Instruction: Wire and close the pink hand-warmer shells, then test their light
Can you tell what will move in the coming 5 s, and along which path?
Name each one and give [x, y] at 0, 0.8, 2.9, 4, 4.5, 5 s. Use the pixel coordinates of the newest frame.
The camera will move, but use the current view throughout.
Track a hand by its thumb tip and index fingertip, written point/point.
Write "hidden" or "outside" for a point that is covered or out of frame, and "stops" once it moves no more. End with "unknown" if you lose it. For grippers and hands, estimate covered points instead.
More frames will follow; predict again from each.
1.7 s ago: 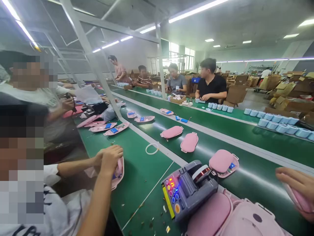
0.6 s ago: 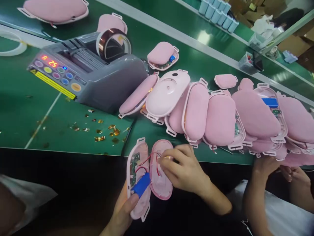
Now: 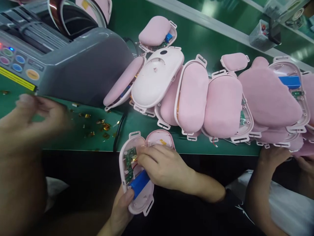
pink hand-warmer shell with lid: [142, 170] [144, 169] [142, 171] [142, 171] [148, 162] [151, 171]
right hand: [139, 160]/[139, 160] [143, 155]/[140, 157] [142, 161]/[142, 161] [144, 152]/[147, 158] [162, 157]/[169, 142] [163, 167]/[176, 137]

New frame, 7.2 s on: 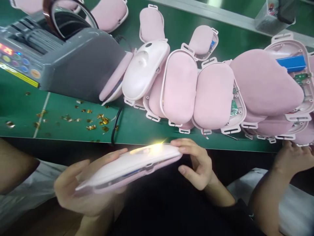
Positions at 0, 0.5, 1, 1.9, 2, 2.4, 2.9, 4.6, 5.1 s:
pink hand-warmer shell with lid: [132, 168] [169, 169] [179, 169] [167, 163] [151, 169] [147, 149] [152, 149] [215, 48] [215, 48]
pink hand-warmer shell with lid: [203, 41] [203, 41] [203, 41] [203, 41] [203, 41] [203, 41] [203, 41] [189, 41] outside
left hand: [134, 180]/[127, 147] [168, 191]/[154, 173] [179, 181]/[183, 176] [168, 182]/[164, 166] [161, 189]/[159, 171] [137, 157]/[143, 152] [144, 153]/[149, 149] unknown
right hand: [175, 170]/[174, 150] [170, 182]/[175, 163] [198, 181]/[195, 174] [174, 165]/[176, 154] [166, 173]/[165, 162] [154, 159]/[154, 145] [158, 157]/[156, 146] [197, 42]/[176, 36] outside

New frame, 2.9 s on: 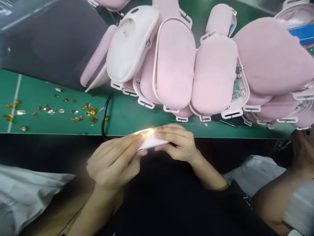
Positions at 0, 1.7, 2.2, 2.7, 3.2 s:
pink hand-warmer shell with lid: [149, 140] [215, 24] stops
pink hand-warmer shell with lid: [221, 21] outside outside [138, 163] [138, 149]
right hand: [155, 147]/[152, 134] [194, 17]/[170, 10] outside [125, 189]/[111, 133] [153, 136]/[144, 131]

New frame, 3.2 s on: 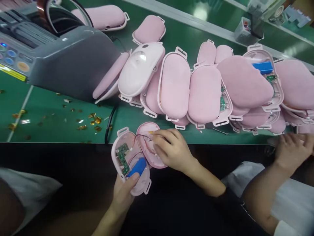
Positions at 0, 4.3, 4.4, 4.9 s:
pink hand-warmer shell with lid: [137, 157] [119, 148] [118, 148] [117, 155]
left hand: [132, 168]/[136, 156] [84, 146]/[120, 133] [80, 147]/[120, 133] [81, 154]/[121, 151]
right hand: [155, 142]/[146, 138] [147, 147]/[144, 147] [149, 149]/[140, 150] [148, 142]/[141, 141]

